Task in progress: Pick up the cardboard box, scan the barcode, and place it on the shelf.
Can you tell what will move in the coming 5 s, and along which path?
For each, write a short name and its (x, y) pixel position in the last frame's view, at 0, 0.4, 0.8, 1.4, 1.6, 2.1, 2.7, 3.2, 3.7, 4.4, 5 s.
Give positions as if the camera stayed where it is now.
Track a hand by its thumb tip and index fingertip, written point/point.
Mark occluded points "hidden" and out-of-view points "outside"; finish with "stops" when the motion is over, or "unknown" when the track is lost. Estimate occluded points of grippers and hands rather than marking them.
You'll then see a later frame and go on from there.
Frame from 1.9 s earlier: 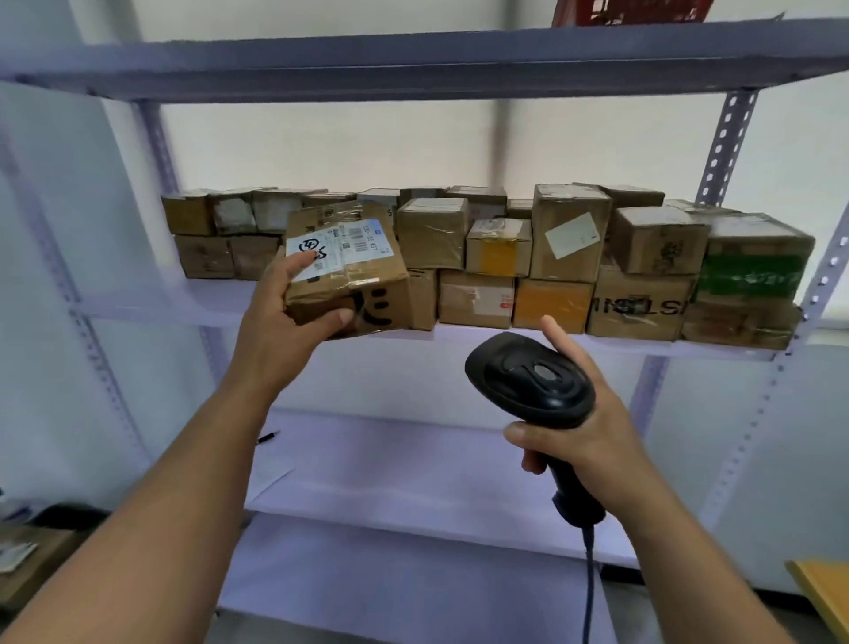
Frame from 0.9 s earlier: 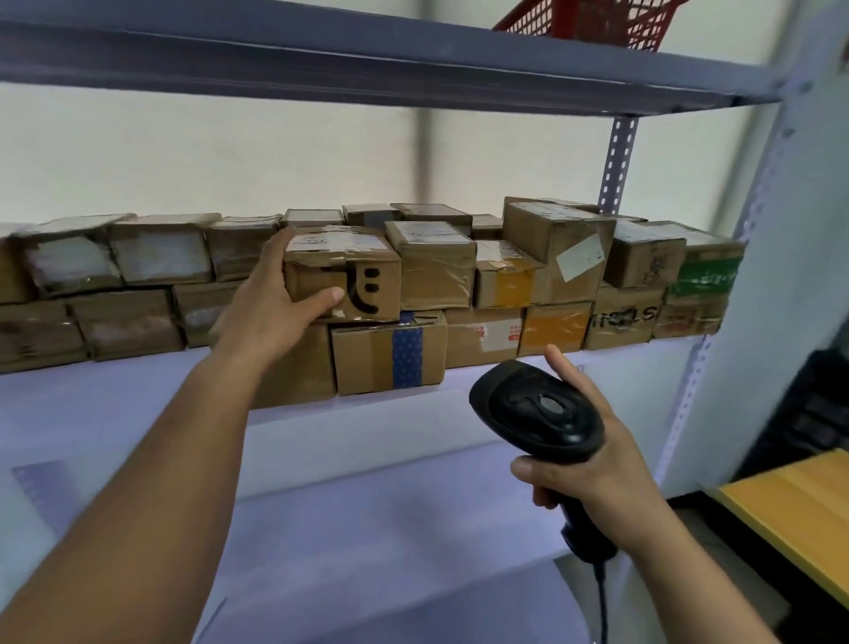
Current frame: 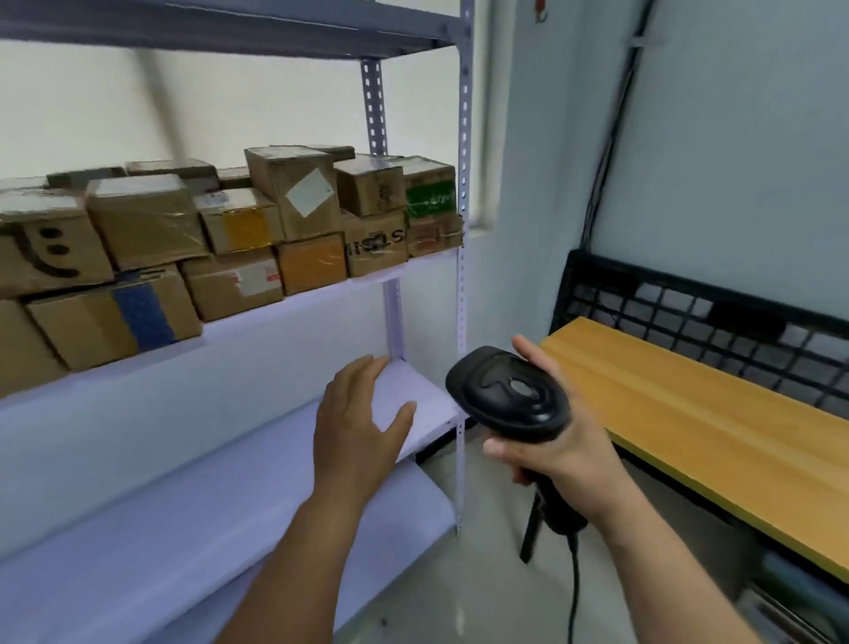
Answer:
black barcode scanner: (515, 409) outside outside outside outside outside outside outside outside outside outside
left hand: (411, 403)/(384, 361) (704, 438)/(643, 383) outside outside outside outside outside outside outside outside outside/(812, 373)
right hand: (480, 455)/(508, 342) (809, 512)/outside outside outside outside outside outside outside outside outside outside

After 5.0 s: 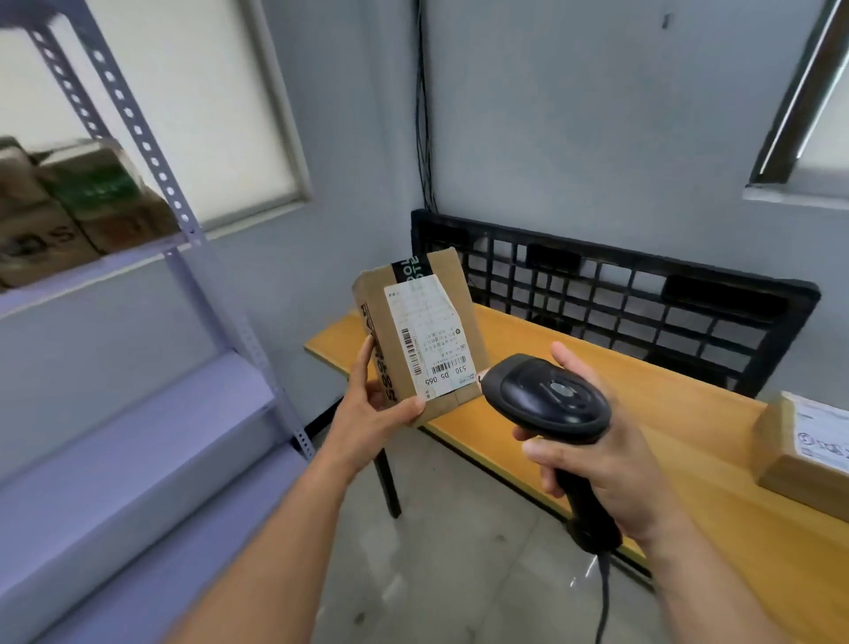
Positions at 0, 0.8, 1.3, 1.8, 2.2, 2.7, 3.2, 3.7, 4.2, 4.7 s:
black barcode scanner: (552, 413) outside outside outside outside outside outside outside outside (12, 566)
cardboard box with black tape: (421, 336) outside outside outside outside outside outside outside outside hidden
left hand: (429, 400)/(376, 328) outside outside outside outside outside outside outside outside (1, 526)/(32, 475)
right hand: (516, 459)/(554, 342) outside outside outside outside outside outside outside outside outside/(25, 470)

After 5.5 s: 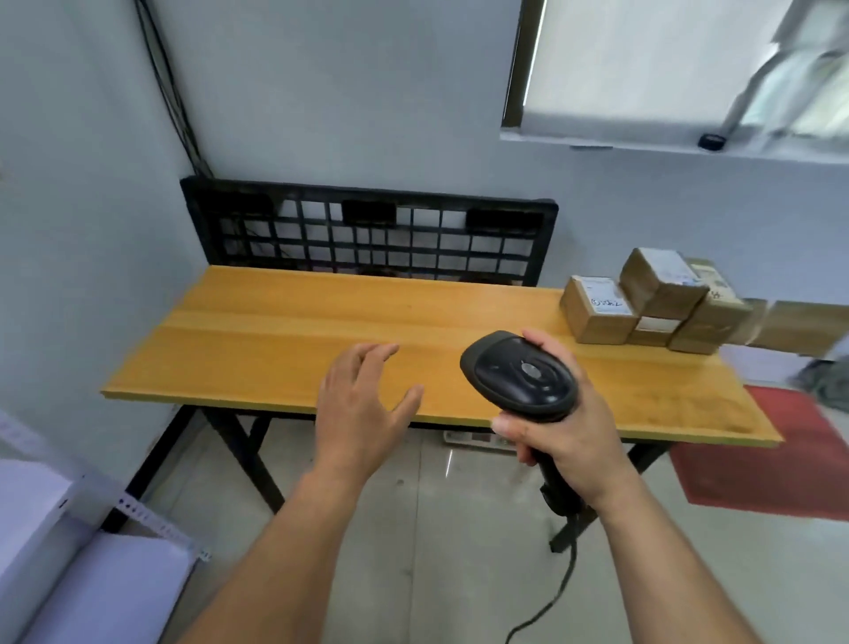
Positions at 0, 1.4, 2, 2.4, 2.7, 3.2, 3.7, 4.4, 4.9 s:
black barcode scanner: (525, 390) (735, 275) (726, 272) (710, 246) (694, 220) (677, 218) (661, 236) (691, 243) (652, 269)
cardboard box with blue-marked white label: (662, 283) (662, 283) (660, 270) (631, 238) (577, 200) (552, 194) (543, 206) (543, 221) (504, 264)
left hand: (416, 386)/(392, 347) (660, 266)/(630, 244) (671, 273)/(646, 268) (646, 272)/(608, 223) (594, 235)/(547, 186) (568, 231)/(521, 177) (558, 244)/(511, 189) (566, 266)/(511, 204) (538, 304)/(463, 259)
right hand: (489, 432)/(517, 333) (706, 291)/(737, 244) (702, 283)/(730, 244) (684, 263)/(714, 212) (673, 241)/(687, 185) (665, 236)/(665, 184) (645, 254)/(649, 204) (680, 269)/(671, 206) (653, 300)/(628, 226)

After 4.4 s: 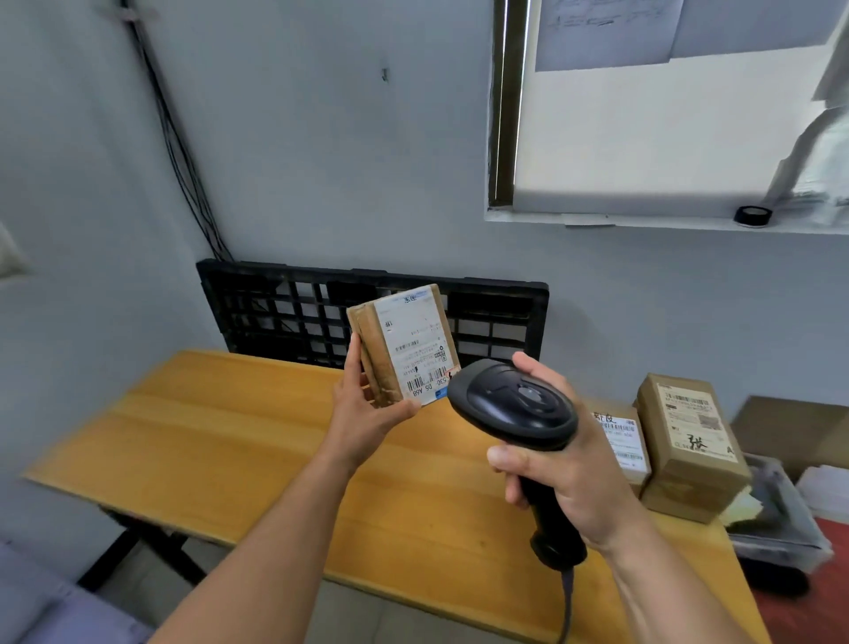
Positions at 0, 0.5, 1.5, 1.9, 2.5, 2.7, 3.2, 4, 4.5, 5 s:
black barcode scanner: (520, 420) (450, 456) outside hidden hidden hidden hidden hidden hidden hidden
cardboard box with blue-marked white label: (405, 348) (306, 417) hidden hidden hidden hidden hidden hidden hidden hidden
left hand: (422, 409)/(358, 329) (337, 472)/(242, 411) unknown
right hand: (486, 463)/(509, 358) (428, 512)/(433, 387) outside unknown

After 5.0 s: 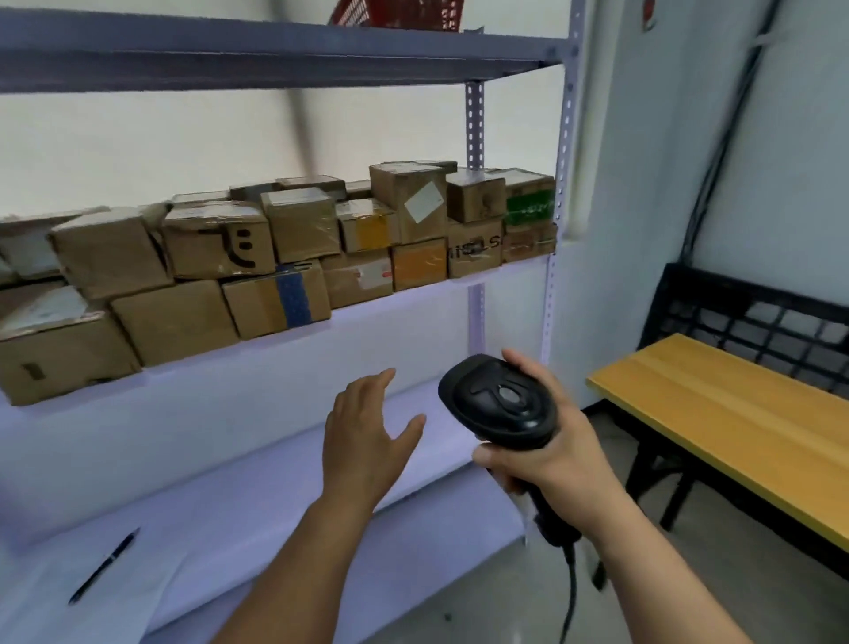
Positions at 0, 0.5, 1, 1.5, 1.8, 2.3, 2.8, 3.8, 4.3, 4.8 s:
black barcode scanner: (504, 414) outside outside outside outside hidden outside outside outside outside
left hand: (422, 412)/(389, 365) (696, 487)/(640, 425) outside outside outside outside outside outside outside outside
right hand: (472, 459)/(498, 355) (800, 568)/outside outside outside outside unknown

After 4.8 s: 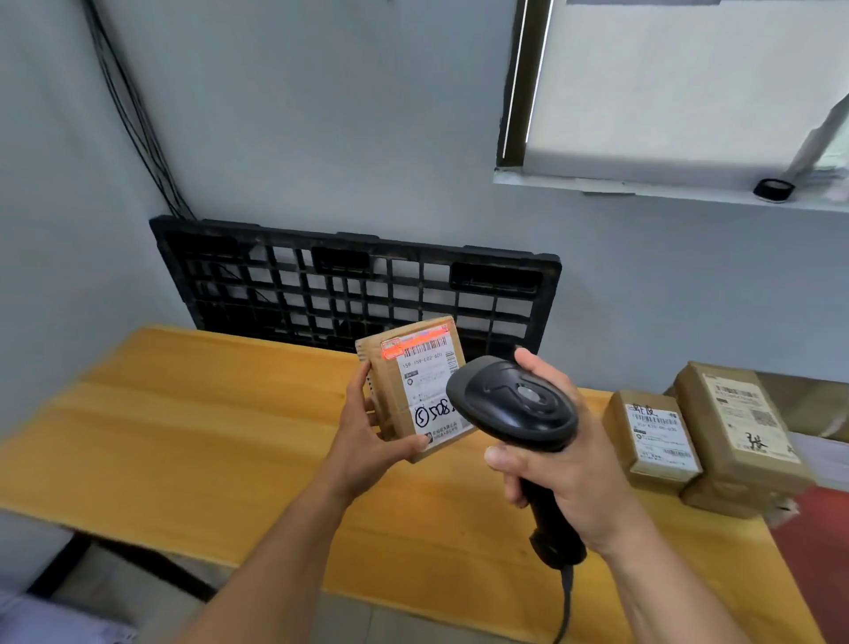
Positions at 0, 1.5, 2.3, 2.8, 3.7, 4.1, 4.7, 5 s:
cardboard box marked 5082: (417, 386) outside hidden hidden hidden hidden hidden hidden

